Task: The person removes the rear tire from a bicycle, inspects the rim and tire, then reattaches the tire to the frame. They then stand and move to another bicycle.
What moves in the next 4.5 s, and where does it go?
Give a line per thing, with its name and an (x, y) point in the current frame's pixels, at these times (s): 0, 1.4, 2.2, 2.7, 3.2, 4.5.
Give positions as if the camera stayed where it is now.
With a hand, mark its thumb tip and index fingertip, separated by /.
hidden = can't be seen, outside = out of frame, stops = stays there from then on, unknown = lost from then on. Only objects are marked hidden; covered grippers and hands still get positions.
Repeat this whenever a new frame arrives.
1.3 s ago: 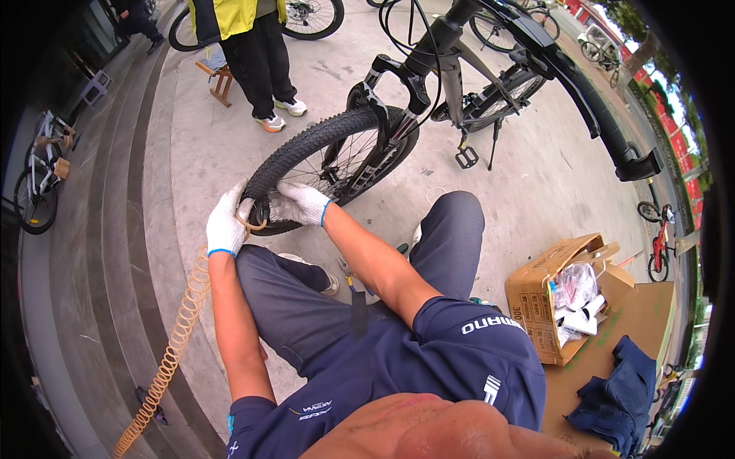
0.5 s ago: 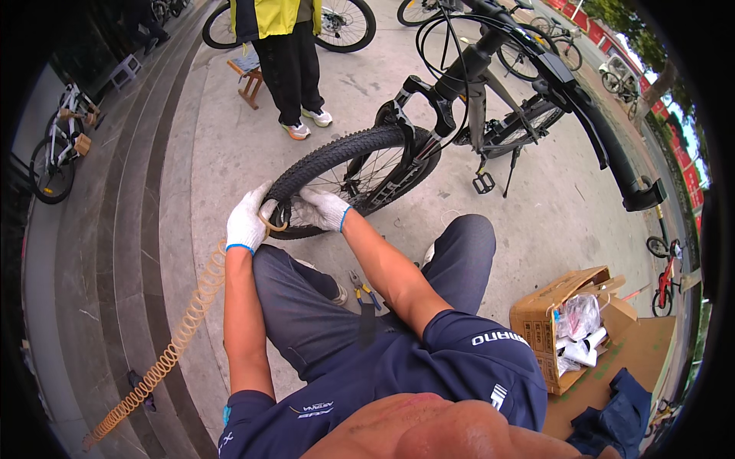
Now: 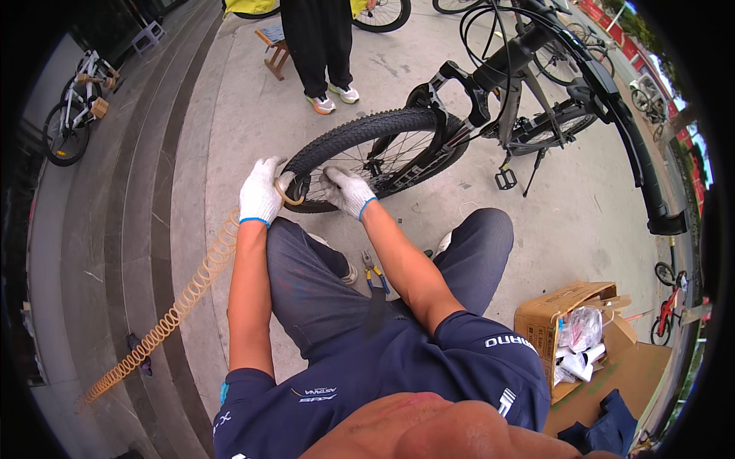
mountain bike front wheel with knobby black tire: (370, 151) (364, 150) (371, 151) (378, 148) (383, 150) (385, 150)
orange coiled air hose with nozzle: (178, 312) (174, 307) (166, 322) (176, 310) stops
left hand: (289, 174)/(282, 159) (319, 128)/(330, 150) (322, 130)/(327, 155) (355, 156)/(342, 127) stops
right hand: (327, 168)/(320, 170) (323, 170)/(324, 182) (316, 180)/(332, 188) (411, 216)/(418, 208) (432, 181)/(435, 180) (430, 181)/(432, 179)

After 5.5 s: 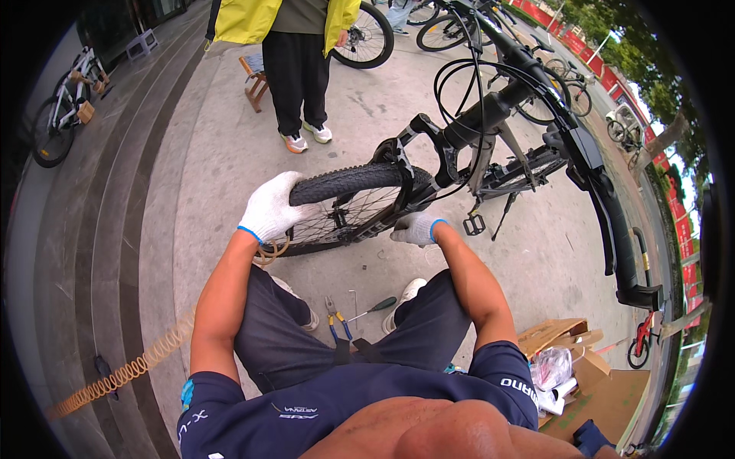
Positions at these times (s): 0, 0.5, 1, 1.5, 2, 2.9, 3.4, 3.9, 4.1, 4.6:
left hand: (314, 209)/(303, 182) (315, 206)/(315, 173) (338, 249)/(341, 234) (319, 211)/(319, 179) (307, 206)/(307, 171) (304, 202)/(308, 175) (308, 210)/(298, 175) (305, 209)/(295, 179) stops
right hand: (391, 238)/(395, 235) (346, 250)/(337, 247) (360, 212)/(361, 180) (353, 218)/(350, 187) (349, 206)/(344, 189) (348, 215)/(339, 198) (343, 230)/(340, 217) (346, 223)/(347, 210) (348, 223)/(346, 209) (357, 220)/(346, 204)

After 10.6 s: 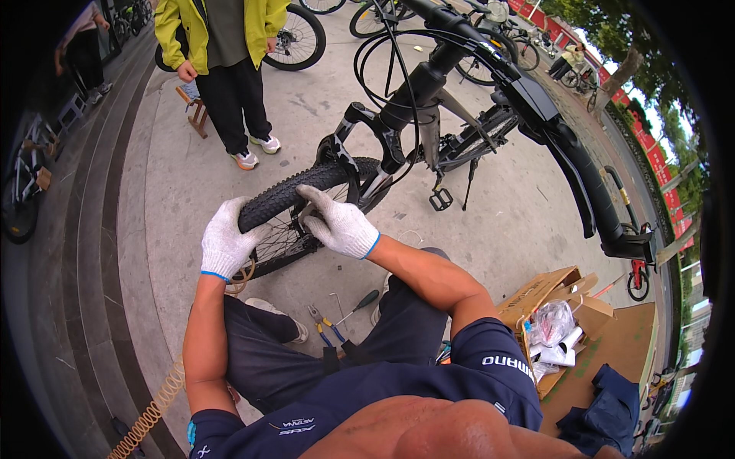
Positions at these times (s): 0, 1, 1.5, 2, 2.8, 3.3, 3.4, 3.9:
mountain bike front wheel with knobby black tire: (299, 201) (298, 201) (297, 207) (295, 211) (298, 207) (298, 205) (300, 201) (316, 207)
right hand: (310, 223)/(303, 188) (310, 223)/(303, 188) (311, 219)/(304, 185) (301, 229)/(297, 219) (268, 206)/(271, 221) (265, 206)/(267, 222) (264, 203)/(264, 220) (258, 183)/(249, 210)

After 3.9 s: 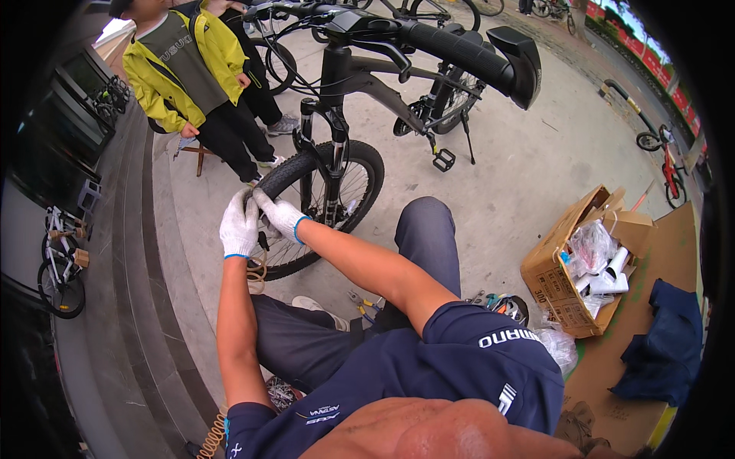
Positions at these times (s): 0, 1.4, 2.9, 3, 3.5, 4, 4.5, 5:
left hand: (255, 201)/(248, 191) (262, 215)/(259, 209) stops
right hand: (256, 190)/(259, 215) (283, 204)/(284, 220) stops

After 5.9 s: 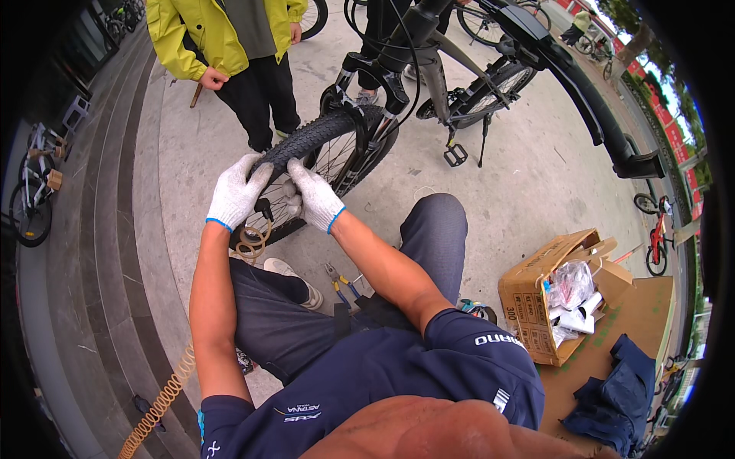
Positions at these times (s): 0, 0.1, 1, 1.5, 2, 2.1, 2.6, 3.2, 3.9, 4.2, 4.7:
mountain bike front wheel with knobby black tire: (312, 163) (313, 163) (306, 164) (294, 168) (306, 163) stops
left hand: (267, 168)/(261, 160) (267, 168)/(261, 160) (262, 170)/(272, 172) (263, 171)/(275, 176) (261, 171)/(272, 177) stops
right hand: (292, 159)/(283, 177) (292, 159)/(282, 177) (276, 163)/(275, 172) (272, 163)/(272, 170) (267, 163)/(266, 166) (266, 163)/(266, 167) (265, 163)/(266, 169) (267, 163)/(270, 173) stops

